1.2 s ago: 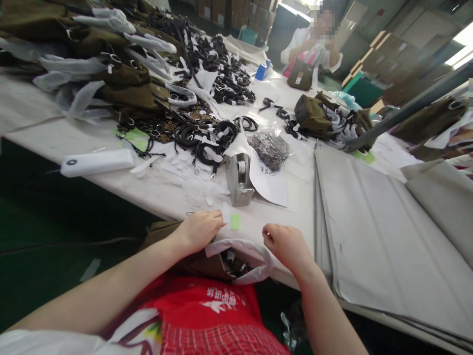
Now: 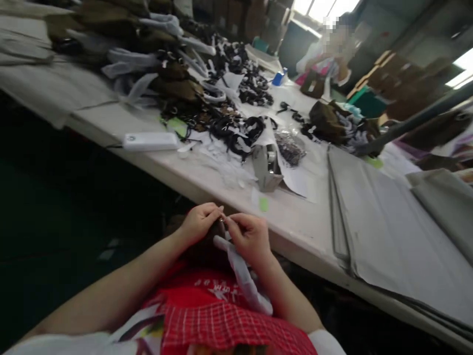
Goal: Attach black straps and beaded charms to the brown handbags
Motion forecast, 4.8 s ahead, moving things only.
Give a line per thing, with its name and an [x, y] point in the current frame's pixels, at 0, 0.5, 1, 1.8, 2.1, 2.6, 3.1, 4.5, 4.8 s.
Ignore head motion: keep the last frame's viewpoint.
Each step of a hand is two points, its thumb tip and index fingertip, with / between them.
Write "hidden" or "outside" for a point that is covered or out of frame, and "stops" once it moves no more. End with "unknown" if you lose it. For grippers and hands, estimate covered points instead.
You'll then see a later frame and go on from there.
brown handbag with white-wrapped handles: [207, 248] [202, 254] [202, 257] [203, 249] [208, 237] [201, 223] [200, 221] [205, 244] [206, 241]
coiled black strap: hidden hidden hidden hidden hidden [237, 144] [240, 131] [253, 194] [254, 192]
left hand: [223, 208]/[224, 221] [222, 216]/[224, 227] [219, 224]/[222, 230] [217, 208]/[217, 216] [233, 198]/[232, 207] [235, 135]/[225, 132] [230, 123]/[224, 128] [222, 208]/[226, 211] [225, 205]/[228, 208]
right hand: [229, 219]/[224, 223] [229, 232]/[225, 238] [226, 230]/[222, 240] [237, 213]/[230, 221] [227, 214]/[221, 218] [237, 211]/[226, 224] [230, 220]/[224, 227] [226, 219]/[226, 229] [227, 215]/[226, 226]

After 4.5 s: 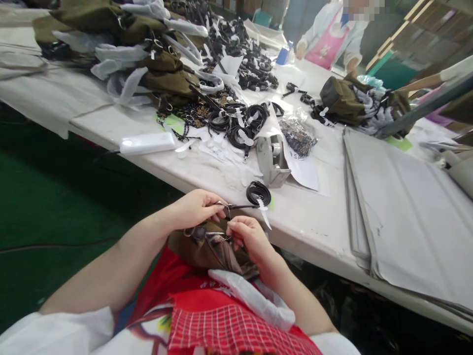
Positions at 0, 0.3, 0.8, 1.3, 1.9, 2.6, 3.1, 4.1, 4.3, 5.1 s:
brown handbag with white-wrapped handles: [211, 247] [213, 241] [213, 233] [221, 225] [230, 225] [232, 229] [229, 231] stops
left hand: [224, 212]/[229, 214] [227, 209]/[231, 211] [230, 207]/[235, 205] [238, 192]/[234, 195] [240, 203]/[239, 212] [242, 214]/[239, 223] [245, 222]/[238, 232] [248, 214]/[237, 226] stops
right hand: [228, 224]/[230, 234] [229, 220]/[229, 230] [231, 212]/[232, 223] [241, 218]/[240, 221] [252, 212]/[245, 220] [241, 218]/[244, 228] [238, 227]/[246, 238] [243, 224]/[243, 232] stops

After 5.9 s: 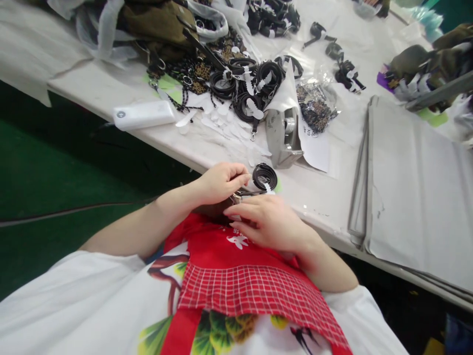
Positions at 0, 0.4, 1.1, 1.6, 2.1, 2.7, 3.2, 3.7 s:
brown handbag with white-wrapped handles: [220, 210] [217, 211] [237, 214] [234, 214] [231, 203] [231, 211] [214, 207] [221, 206]
coiled black strap: [264, 178] [263, 178] [265, 177] [264, 177] [261, 179] [248, 192] hidden hidden
left hand: [251, 179]/[246, 188] [250, 181]/[243, 191] [254, 199]/[249, 208] [255, 202]/[245, 210] [227, 215]/[241, 211] [218, 219]/[228, 216] [217, 221]/[221, 225] [217, 190]/[220, 192]
right hand: [234, 224]/[226, 219] [222, 219]/[222, 222] [251, 207]/[249, 216] [249, 209]/[247, 217] [272, 194]/[260, 182] [260, 206]/[248, 203] unknown

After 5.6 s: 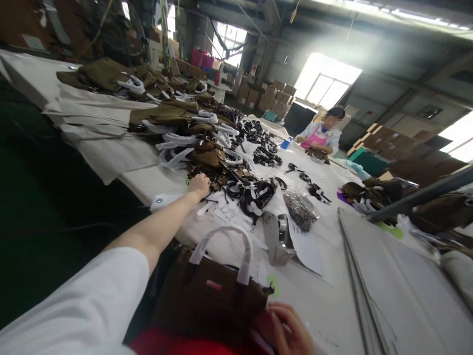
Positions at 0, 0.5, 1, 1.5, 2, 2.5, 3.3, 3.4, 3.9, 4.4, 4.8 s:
dark beaded charm: [202, 191] [229, 319] [223, 327] [237, 311] [255, 316] [260, 305] [268, 314] [269, 317] [264, 345] [251, 320] [245, 311]
left hand: [216, 181]/[213, 178] [242, 271]/[233, 275] [252, 292]/[244, 294] [260, 287]/[256, 280] [253, 286]/[260, 275] [259, 299]/[257, 302] [268, 303]/[266, 302] [268, 308]/[267, 298] [254, 294]/[248, 300] [256, 263]/[243, 263] [251, 270]/[239, 274]

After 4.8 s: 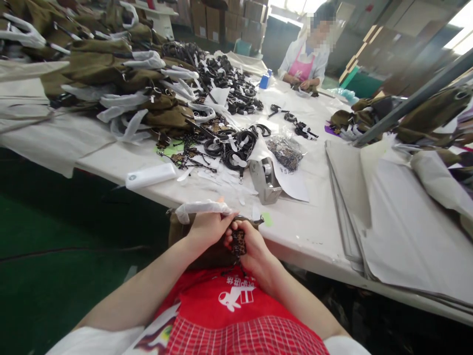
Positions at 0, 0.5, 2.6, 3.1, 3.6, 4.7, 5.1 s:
brown handbag with white-wrapped handles: [208, 245] [210, 244] [199, 211] [199, 211] [197, 224] [203, 250] [203, 250]
brown handbag with white-wrapped handles: [164, 106] [164, 106] [162, 109] [167, 114] [148, 104] [222, 267] [219, 276]
left hand: [237, 212]/[228, 218] [229, 239]/[220, 247] [167, 119]/[162, 112] [151, 98]/[153, 99] [102, 42]/[112, 51] [185, 235]/[177, 221] [196, 252]/[195, 252]
right hand: [235, 223]/[236, 227] [242, 231]/[234, 250] unknown

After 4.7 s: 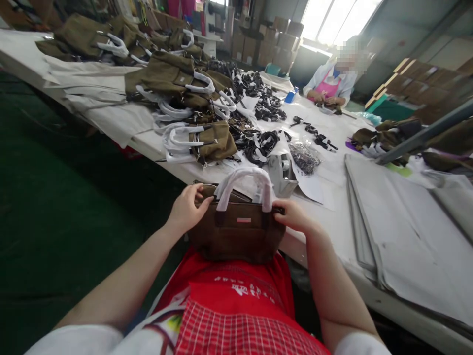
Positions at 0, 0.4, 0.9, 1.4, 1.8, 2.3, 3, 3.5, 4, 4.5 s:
brown handbag with white-wrapped handles: [238, 229] [235, 233] [238, 245] [249, 236] [247, 242] [241, 251] [243, 249] [249, 247] [239, 248] [242, 244]
left hand: [210, 198]/[205, 188] [219, 211]/[215, 215] [243, 233]/[239, 236] [243, 213]/[240, 210] [246, 216]/[243, 211] [260, 226]/[254, 228] [259, 226]/[252, 228] [253, 220]/[250, 223] [250, 231]/[245, 229] [244, 217]/[245, 218]
right hand: [279, 217]/[269, 212] [279, 201]/[270, 203] [282, 231]/[269, 250] [235, 264]/[221, 268] [236, 237]/[235, 240] [254, 233]/[251, 232] [254, 235]/[249, 238] [244, 245]/[242, 252] [257, 236]/[256, 242] [242, 244]/[236, 241]

